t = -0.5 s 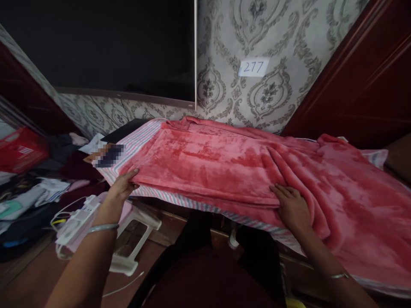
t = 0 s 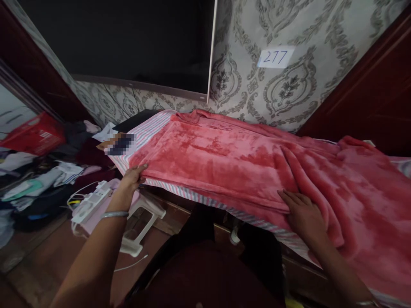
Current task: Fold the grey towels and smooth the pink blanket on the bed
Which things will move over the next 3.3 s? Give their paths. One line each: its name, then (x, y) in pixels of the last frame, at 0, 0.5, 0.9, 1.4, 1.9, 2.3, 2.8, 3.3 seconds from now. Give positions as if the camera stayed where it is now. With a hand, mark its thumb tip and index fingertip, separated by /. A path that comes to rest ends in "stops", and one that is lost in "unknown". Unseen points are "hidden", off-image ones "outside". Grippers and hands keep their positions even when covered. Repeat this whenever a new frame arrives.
pink fleece blanket: (266, 174) (243, 162) (210, 157) (194, 150) (193, 153) (194, 155) (218, 159) (249, 166)
left hand: (150, 166)/(139, 169) (144, 167)/(142, 168) (145, 166)/(142, 169) (138, 166)/(140, 166) (134, 156)/(131, 149) (135, 155)/(129, 149) (136, 153)/(130, 146) (164, 141)/(157, 130)
right hand: (290, 212)/(277, 193) (233, 153)/(228, 148) (184, 129)/(181, 123) (177, 123)/(178, 123) (174, 122)/(176, 122) (174, 122)/(175, 120) (209, 146)/(206, 138) (339, 186)/(339, 178)

